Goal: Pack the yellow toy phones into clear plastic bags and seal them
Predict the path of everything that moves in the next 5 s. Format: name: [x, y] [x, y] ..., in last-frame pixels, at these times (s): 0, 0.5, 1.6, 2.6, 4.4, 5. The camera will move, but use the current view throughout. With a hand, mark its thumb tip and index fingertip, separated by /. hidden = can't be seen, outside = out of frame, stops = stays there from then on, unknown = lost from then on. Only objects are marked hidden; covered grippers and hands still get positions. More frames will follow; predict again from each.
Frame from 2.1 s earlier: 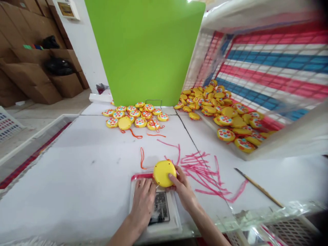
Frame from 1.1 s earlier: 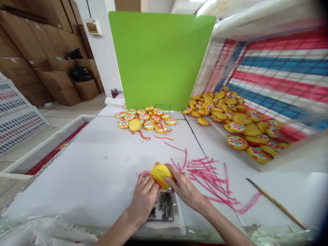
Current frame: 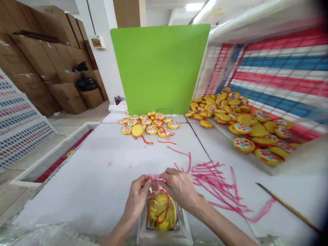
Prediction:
yellow toy phone with red cord: [162, 210] [163, 211] [164, 207] [68, 136] hidden hidden
clear plastic bag: [162, 208] [164, 209] [164, 206] [66, 138] hidden hidden
yellow toy phone with red cord: [137, 130] [137, 130] [137, 130] [137, 130] [137, 130] [143, 145]
yellow toy phone with red cord: [126, 129] [126, 129] [126, 129] [126, 129] [122, 134] [138, 142]
left hand: [153, 179]/[156, 182] [155, 183]/[160, 186] [152, 182]/[153, 185] [64, 149]/[57, 146] [140, 127]/[135, 124] [141, 142]/[141, 137]
right hand: [161, 181]/[163, 186] [167, 173]/[165, 175] [173, 183]/[174, 183] [179, 184]/[172, 186] [156, 137]/[155, 141] [145, 157]/[147, 144]

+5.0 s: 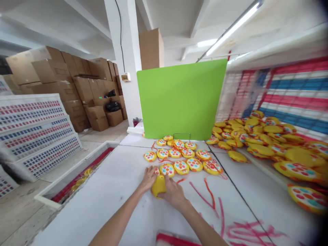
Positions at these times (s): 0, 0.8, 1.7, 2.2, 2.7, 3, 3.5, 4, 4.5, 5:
yellow toy phone with red cord: [159, 185] hidden hidden [203, 214] outside outside outside outside outside outside
yellow toy phone with red cord: [153, 172] [157, 181] stops
clear plastic bag: [177, 241] [177, 241] [177, 241] [177, 241] [177, 241] [177, 241] outside outside outside outside
left hand: [155, 172]/[156, 166] outside/[177, 229] outside outside outside outside/[185, 243] outside [168, 239]/outside [176, 245]/outside outside
right hand: [160, 194]/[163, 176] outside/[189, 236] outside [196, 186]/[193, 176] [206, 241]/[200, 235] outside outside/[188, 232] outside/[193, 233] outside [185, 239]/[183, 243]

